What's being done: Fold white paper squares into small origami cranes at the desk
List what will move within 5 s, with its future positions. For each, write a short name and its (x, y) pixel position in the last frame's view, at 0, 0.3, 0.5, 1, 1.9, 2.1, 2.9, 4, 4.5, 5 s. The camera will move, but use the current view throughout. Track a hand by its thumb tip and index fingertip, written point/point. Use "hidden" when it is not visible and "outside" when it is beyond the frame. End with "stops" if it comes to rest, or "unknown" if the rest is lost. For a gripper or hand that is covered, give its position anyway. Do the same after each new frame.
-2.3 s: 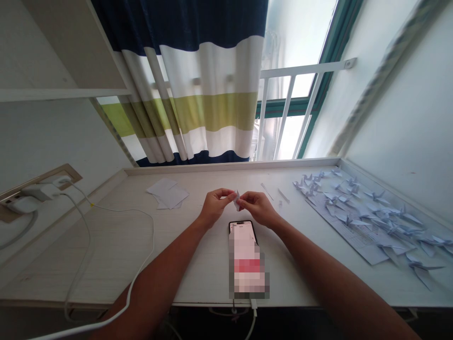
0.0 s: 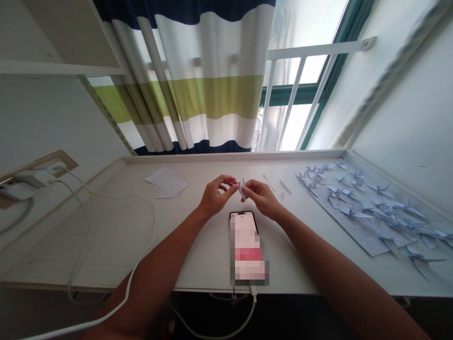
left hand: (239, 186)/(238, 180) (239, 186)/(238, 185) (238, 185)/(238, 185) (240, 186)/(239, 182) (236, 184)/(237, 185) (236, 184)/(236, 186) (239, 186)/(238, 188) (234, 185)/(237, 189) (236, 185)/(233, 193) (236, 186)/(234, 192)

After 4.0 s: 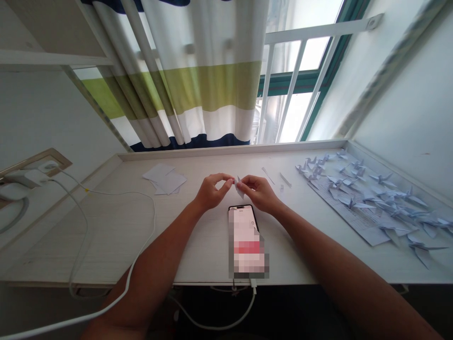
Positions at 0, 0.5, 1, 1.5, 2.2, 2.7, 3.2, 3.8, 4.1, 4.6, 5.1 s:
left hand: (232, 179)/(235, 182) (233, 178)/(231, 187) (234, 179)/(232, 186) (231, 176)/(230, 185) (235, 181)/(232, 184) (236, 182)/(234, 185) (230, 175)/(233, 180) (235, 179)/(233, 184) (232, 177)/(234, 183) (242, 186)/(240, 187) (243, 185)/(239, 190)
right hand: (236, 183)/(239, 189) (235, 184)/(239, 190) (235, 184)/(238, 191) (236, 183)/(239, 190) (236, 183)/(239, 191) (235, 185)/(239, 191) (236, 182)/(239, 189) (236, 183)/(239, 190) (237, 181)/(239, 188) (242, 176)/(242, 183) (242, 176)/(242, 183)

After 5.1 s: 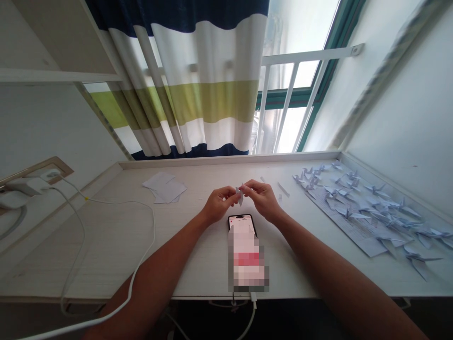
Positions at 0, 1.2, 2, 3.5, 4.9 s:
small white origami crane: (240, 195) (239, 197) (237, 192) (242, 189) (297, 169)
left hand: (242, 195)/(238, 200) (242, 194)/(238, 199) (238, 190)/(238, 196) (242, 188)/(243, 188) (300, 169)/(295, 170)
right hand: (241, 186)/(241, 192) (240, 188)/(240, 195) (237, 194)/(236, 192) (240, 193)/(241, 187) (305, 168)/(305, 162)

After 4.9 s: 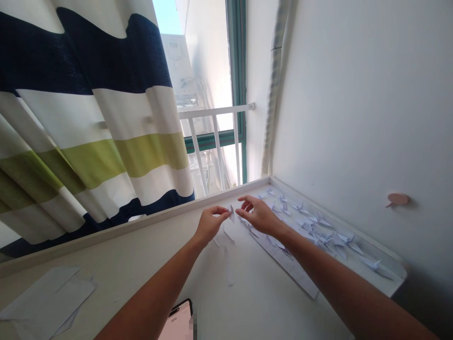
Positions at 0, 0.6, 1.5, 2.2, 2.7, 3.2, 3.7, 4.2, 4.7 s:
small white origami crane: (231, 212) (240, 205) hidden hidden hidden hidden hidden hidden hidden
white paper square: hidden hidden hidden (59, 309) (116, 244) (174, 242) (177, 247) (175, 251) (176, 247)
left hand: (232, 212)/(230, 213) (240, 205)/(239, 207) (93, 280)/(103, 268) (37, 321)/(55, 321) (76, 259)/(89, 260) (158, 252)/(158, 257) (165, 260)/(163, 250) (163, 258)/(161, 244) (163, 260)/(162, 244)
right hand: (236, 211)/(236, 203) (241, 204)/(240, 205) (113, 285)/(105, 274) (77, 300)/(67, 300) (130, 237)/(144, 227) (184, 242)/(191, 245) (187, 241)/(194, 242) (185, 245)/(191, 231) (185, 246)/(187, 230)

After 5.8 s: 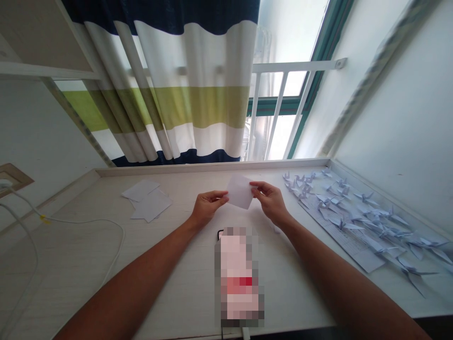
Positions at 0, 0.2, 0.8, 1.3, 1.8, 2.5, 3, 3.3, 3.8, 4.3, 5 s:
white paper square: (240, 191) (239, 192) (237, 189) (238, 193) (239, 198) (243, 196) (245, 196) (244, 196) (242, 197) (246, 200) (248, 201)
left hand: (230, 198)/(228, 192) (230, 198)/(228, 192) (224, 195)/(222, 188) (225, 194)/(224, 193) (228, 195)/(226, 194) (232, 200)/(235, 209) (234, 204)/(236, 211) (234, 203)/(234, 212) (236, 205)/(239, 210) (240, 211)/(243, 215) (238, 209)/(240, 219)
right hand: (250, 188)/(248, 184) (250, 188)/(248, 184) (248, 191)/(248, 185) (249, 188)/(249, 188) (248, 190)/(248, 180) (246, 194)/(251, 179) (247, 193)/(251, 179) (247, 193)/(251, 179) (242, 197)/(245, 183) (237, 200)/(240, 188) (240, 196)/(243, 187)

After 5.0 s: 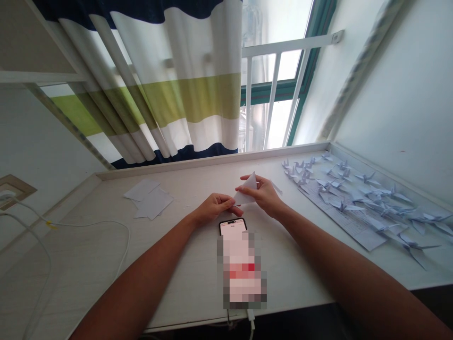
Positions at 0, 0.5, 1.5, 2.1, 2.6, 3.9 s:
white paper square: (246, 191) (246, 191) (243, 194) (245, 198) (236, 188) (228, 183)
left hand: (237, 200)/(240, 209) (239, 203)/(240, 208) (239, 199)/(241, 205) (240, 203)/(241, 209) (235, 194)/(236, 199) (227, 188)/(227, 195)
right hand: (238, 187)/(241, 178) (238, 188)/(240, 178) (248, 172)/(245, 174) (240, 181)/(242, 188) (236, 188)/(240, 195) (243, 246)/(239, 203)

